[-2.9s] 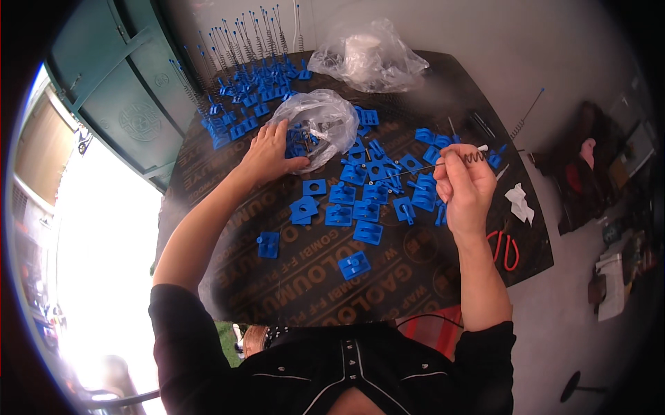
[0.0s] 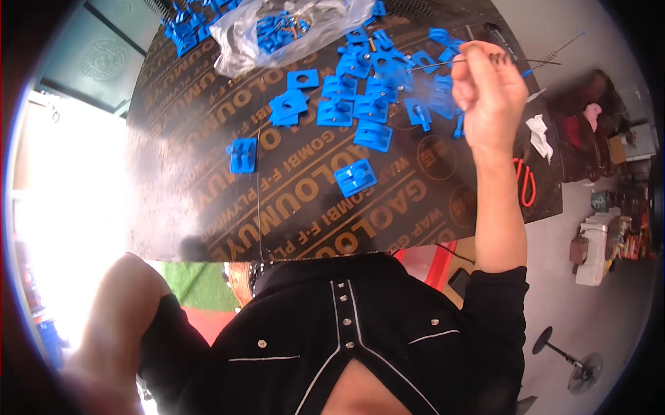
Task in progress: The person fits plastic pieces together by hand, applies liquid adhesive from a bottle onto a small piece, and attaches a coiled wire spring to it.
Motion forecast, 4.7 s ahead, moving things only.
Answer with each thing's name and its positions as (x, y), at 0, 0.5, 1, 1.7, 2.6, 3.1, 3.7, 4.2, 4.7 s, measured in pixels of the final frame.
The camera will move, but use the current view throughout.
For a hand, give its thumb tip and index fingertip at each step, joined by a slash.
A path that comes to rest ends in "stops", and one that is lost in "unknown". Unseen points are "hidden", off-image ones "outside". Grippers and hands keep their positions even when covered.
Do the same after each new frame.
black coiled wire spring: (500, 59) (498, 61) (479, 58) (487, 60) (439, 109) (416, 114) (393, 119) stops
right hand: (480, 53)/(470, 53) (468, 48)/(457, 51) (444, 52)/(437, 57) (453, 54)/(446, 56) (415, 85)/(411, 87) (385, 129)/(404, 104) (463, 133)/(470, 116) (468, 151)/(464, 145) (468, 155)/(464, 147)

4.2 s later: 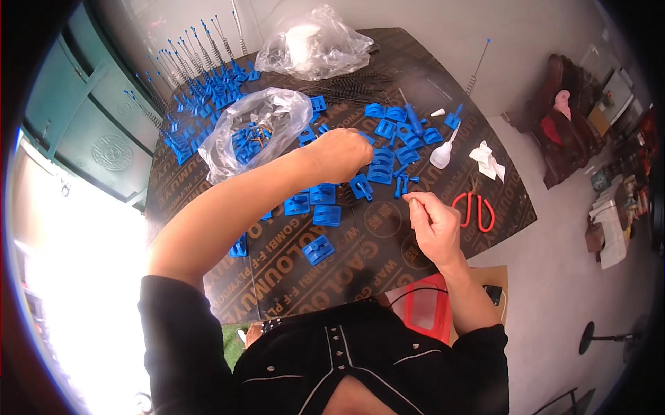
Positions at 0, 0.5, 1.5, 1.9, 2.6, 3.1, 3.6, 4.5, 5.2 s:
tiny blue plastic cap: hidden hidden hidden hidden hidden hidden (313, 281) (300, 286) (298, 285)
blue square plastic base: (318, 250) (318, 250) (318, 250) (318, 250) (318, 250) (318, 250) (318, 250) (304, 229) (292, 201)
left hand: (352, 167)/(352, 163) (350, 170)/(351, 166) (314, 278)/(317, 278) (297, 287)/(298, 290) (311, 289)/(314, 293) (312, 284)/(318, 288) (305, 282)/(312, 282) (292, 287)/(298, 285) unknown
right hand: (413, 203)/(409, 198) (414, 205)/(410, 200) (330, 276)/(329, 270) (310, 287)/(308, 284) (327, 288)/(324, 285) (326, 282)/(327, 280) (335, 261)/(332, 258) (307, 230)/(316, 218) (301, 209)/(306, 191)

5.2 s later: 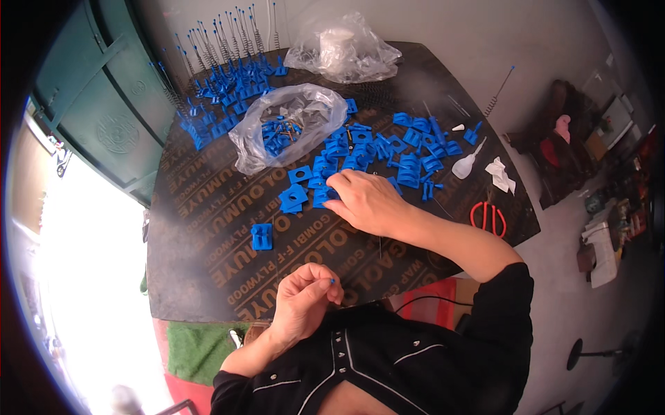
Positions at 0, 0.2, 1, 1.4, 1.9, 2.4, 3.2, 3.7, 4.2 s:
tiny blue plastic cap: (331, 280) (331, 280) (326, 262) (315, 250) (315, 247) (319, 244) (319, 246) (319, 247) hidden
white glue bottle: (463, 166) (463, 166) (462, 164) (436, 172) (392, 218) (398, 234) (400, 247) (400, 250) hidden
right hand: (332, 205)/(338, 188) (377, 208)/(382, 192) (460, 165)/(467, 162) (433, 176)/(432, 164) (398, 224)/(392, 202) (408, 233)/(396, 224) (407, 241)/(398, 235) (405, 245)/(399, 236) unknown

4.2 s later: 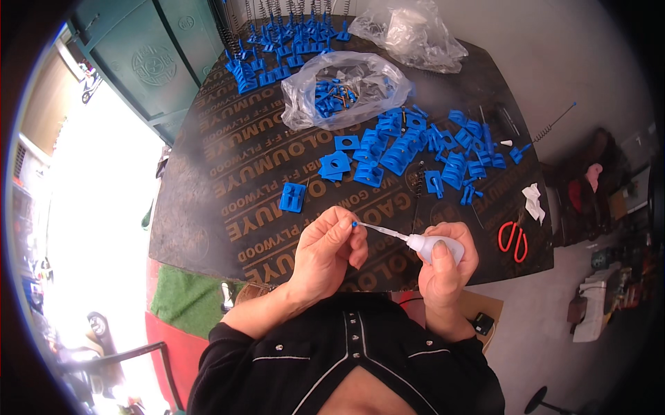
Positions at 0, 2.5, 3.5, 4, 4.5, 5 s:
tiny blue plastic cap: hidden (353, 225) (351, 232) (350, 230) (339, 235) (333, 233)
white glue bottle: hidden (432, 251) (433, 241) (445, 231) (495, 229) (510, 189)

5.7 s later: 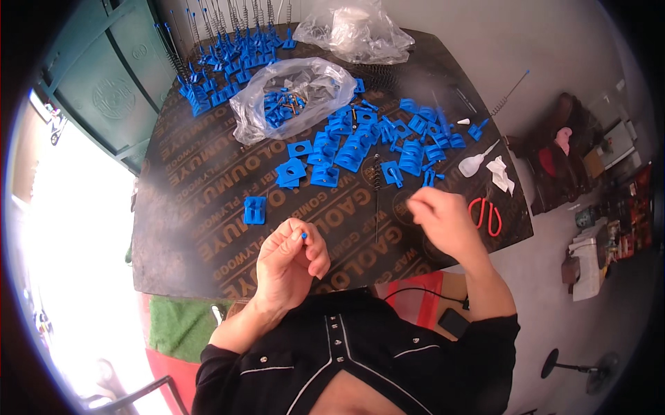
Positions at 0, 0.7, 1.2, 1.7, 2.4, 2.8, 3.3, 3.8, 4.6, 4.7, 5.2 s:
black coiled wire spring: (376, 176) (404, 182) (413, 200) (412, 205) (406, 204) (389, 199) (375, 148) (367, 153) (367, 167) stops
tiny blue plastic cap: (303, 236) (306, 231) (320, 237) (323, 240) (323, 239) (323, 236) (327, 205) (336, 200) (334, 210) stops
left hand: (296, 231)/(305, 243) (295, 226)/(306, 239) (308, 230)/(320, 243) (311, 233)/(323, 244) (311, 231)/(324, 244) (310, 232)/(322, 242) (318, 211)/(329, 210) (327, 211)/(336, 206) (324, 218)/(334, 214) stops
right hand: (412, 204)/(416, 208) (401, 183)/(404, 195) (373, 211)/(370, 214) (366, 216)/(364, 220) (360, 216)/(362, 221) (350, 214)/(350, 217) (342, 176)/(346, 172) (345, 173)/(358, 176) (344, 182)/(353, 185) stops

